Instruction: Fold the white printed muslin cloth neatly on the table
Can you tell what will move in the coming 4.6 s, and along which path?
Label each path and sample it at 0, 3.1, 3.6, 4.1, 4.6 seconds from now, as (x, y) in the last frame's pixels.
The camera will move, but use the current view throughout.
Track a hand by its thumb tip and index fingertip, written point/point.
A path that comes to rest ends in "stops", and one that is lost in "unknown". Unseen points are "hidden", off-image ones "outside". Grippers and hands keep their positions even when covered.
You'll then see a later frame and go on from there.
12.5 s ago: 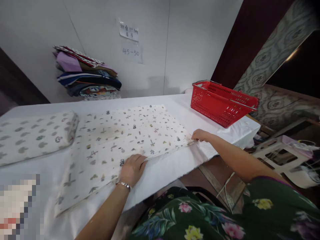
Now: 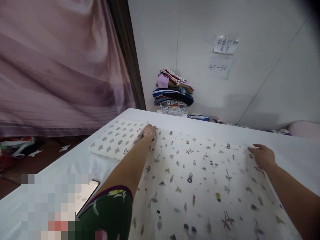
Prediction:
white printed muslin cloth: (200, 180) (198, 180) (198, 179) (199, 190) (196, 196)
right hand: (249, 147)/(253, 146) (249, 149)/(253, 145) (240, 156)/(242, 151) (257, 196)/(257, 182) outside/(295, 233)

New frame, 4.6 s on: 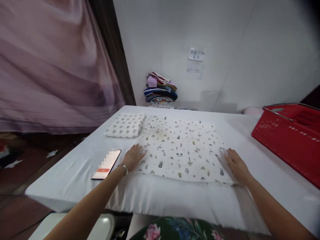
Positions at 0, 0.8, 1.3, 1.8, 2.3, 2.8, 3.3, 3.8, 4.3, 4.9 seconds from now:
left hand: (143, 155)/(142, 149) (142, 173)/(148, 167) (172, 180)/(174, 175) (174, 174)/(175, 172) (174, 178)/(176, 174) (177, 177)/(176, 176) (176, 172)/(174, 174) (178, 175)/(178, 171) (183, 176)/(183, 176) (185, 175)/(183, 176)
right hand: (226, 157)/(226, 152) (247, 190)/(240, 181) (217, 185)/(212, 179) (211, 181)/(206, 178) (210, 185)/(205, 181) (209, 182)/(205, 179) (207, 182)/(205, 177) (208, 179)/(205, 178) (207, 178)/(204, 177) (207, 178)/(203, 174)

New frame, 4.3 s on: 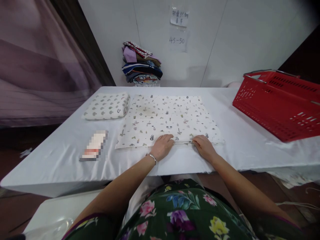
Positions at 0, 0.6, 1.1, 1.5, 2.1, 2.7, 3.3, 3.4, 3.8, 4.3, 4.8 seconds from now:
left hand: (172, 144)/(172, 144) (173, 142)/(172, 143) (170, 143)/(173, 145) (171, 145)/(173, 146) (172, 144)/(172, 145) (172, 144)/(173, 144) (173, 145)/(173, 145) (174, 148)/(172, 145) (162, 145)/(162, 146) (155, 144)/(156, 144) (154, 144)/(155, 146)
right hand: (193, 141)/(191, 142) (193, 141)/(190, 140) (194, 143)/(190, 142) (194, 144)/(191, 146) (193, 144)/(190, 145) (190, 146)/(188, 142) (189, 145)/(187, 143) (189, 144)/(187, 143) (189, 145)/(188, 143) (189, 145)/(187, 144) (187, 146)/(183, 143)

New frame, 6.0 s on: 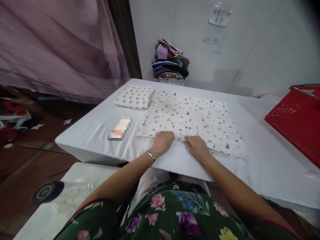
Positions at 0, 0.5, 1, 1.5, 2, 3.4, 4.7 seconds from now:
white printed muslin cloth: (190, 118) (194, 120) (195, 120) (195, 121) (196, 120) (193, 122) (184, 118)
left hand: (173, 139)/(174, 139) (174, 146)/(174, 145) (171, 145)/(173, 144) (169, 143)/(170, 143) (140, 137)/(141, 134) (134, 138)/(139, 135) (148, 133)/(148, 125)
right hand: (187, 142)/(185, 139) (188, 142)/(186, 140) (186, 147)/(184, 144) (186, 144)/(184, 141) (186, 143)/(184, 140) (186, 147)/(180, 146) (225, 152)/(222, 143)

